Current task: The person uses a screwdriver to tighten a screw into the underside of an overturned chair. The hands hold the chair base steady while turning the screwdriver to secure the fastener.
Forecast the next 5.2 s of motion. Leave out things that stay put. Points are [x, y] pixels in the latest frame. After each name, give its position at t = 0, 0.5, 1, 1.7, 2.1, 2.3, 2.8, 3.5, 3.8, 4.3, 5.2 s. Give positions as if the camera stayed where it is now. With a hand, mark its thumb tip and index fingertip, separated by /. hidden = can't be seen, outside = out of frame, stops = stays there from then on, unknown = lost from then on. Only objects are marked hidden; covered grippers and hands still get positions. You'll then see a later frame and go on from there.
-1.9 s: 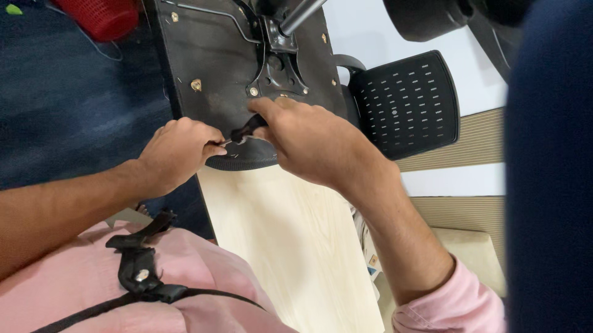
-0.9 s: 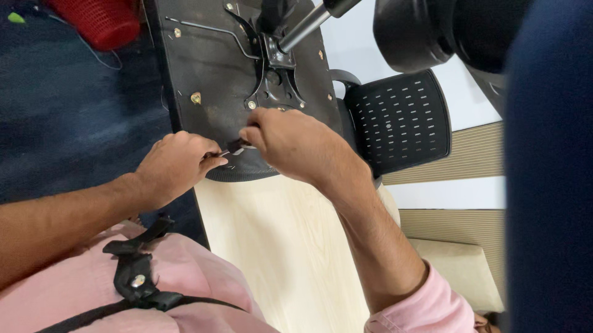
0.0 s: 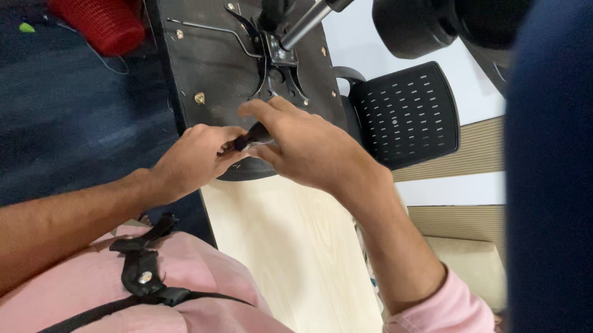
black-handled screwdriver: [246, 140] [247, 140] [244, 142] [253, 142] [243, 147] [244, 145] [253, 141] [254, 127] [255, 129] [255, 132] [258, 134]
left hand: [248, 155]/[246, 145] [261, 154]/[257, 135] [266, 158]/[256, 142] [259, 159]/[260, 145] [259, 159]/[254, 137] [263, 156]/[255, 141] [260, 155]/[257, 141] [267, 150]/[258, 123] [249, 147]/[253, 135] [255, 148]/[254, 138] [266, 154]/[265, 135]
right hand: [247, 146]/[245, 112] [269, 127]/[270, 126] [260, 139]/[262, 133] [256, 130]/[270, 116] [252, 151]/[259, 144] [256, 130]/[272, 134] [267, 137]/[281, 123] [250, 126]/[270, 108] [260, 131]/[254, 102] [258, 136]/[257, 109] [266, 134]/[263, 109]

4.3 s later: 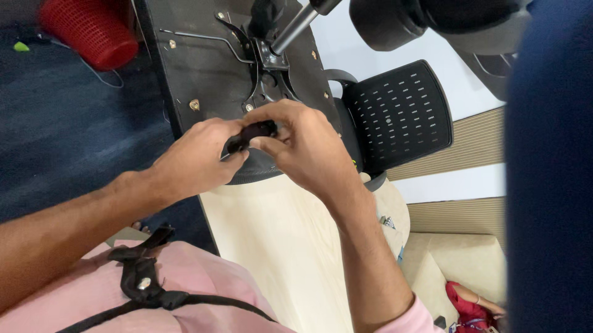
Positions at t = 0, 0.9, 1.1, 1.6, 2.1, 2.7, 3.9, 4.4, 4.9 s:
black-handled screwdriver: [244, 138] [246, 140] [248, 134] [244, 134] [242, 136] [249, 148] [249, 144] [252, 144] [247, 144]
left hand: [246, 154]/[245, 144] [256, 159]/[254, 141] [253, 152]/[248, 137] [252, 149]/[251, 135] [251, 154]/[251, 135] [260, 164]/[259, 140] [251, 166]/[249, 142] [252, 162]/[249, 141] [255, 161]/[251, 141]
right hand: [245, 141]/[243, 115] [253, 140]/[250, 115] [252, 135]/[261, 111] [246, 139]/[241, 109] [249, 135]/[240, 114] [259, 137]/[271, 128] [263, 145]/[247, 118] [269, 151]/[252, 122] [247, 116]/[268, 119]

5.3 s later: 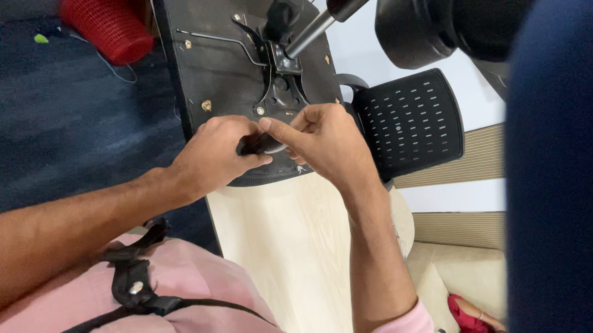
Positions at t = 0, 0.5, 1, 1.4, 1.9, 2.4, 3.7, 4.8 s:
black-handled screwdriver: [259, 144] [260, 139] [263, 142] [261, 129] [258, 147] [253, 147] [240, 143] [240, 144]
left hand: [264, 160]/[255, 147] [265, 151]/[269, 139] [268, 155]/[266, 142] [260, 142]/[262, 129] [258, 158]/[258, 146] [238, 166]/[232, 161] [236, 162]/[224, 161] [237, 160]/[227, 160]
right hand: [275, 136]/[301, 149] [283, 137]/[269, 118] [295, 135]/[292, 118] [270, 144]/[284, 148] [275, 158]/[256, 127] [277, 140]/[285, 135] [239, 127]/[278, 130] [243, 115]/[276, 149]

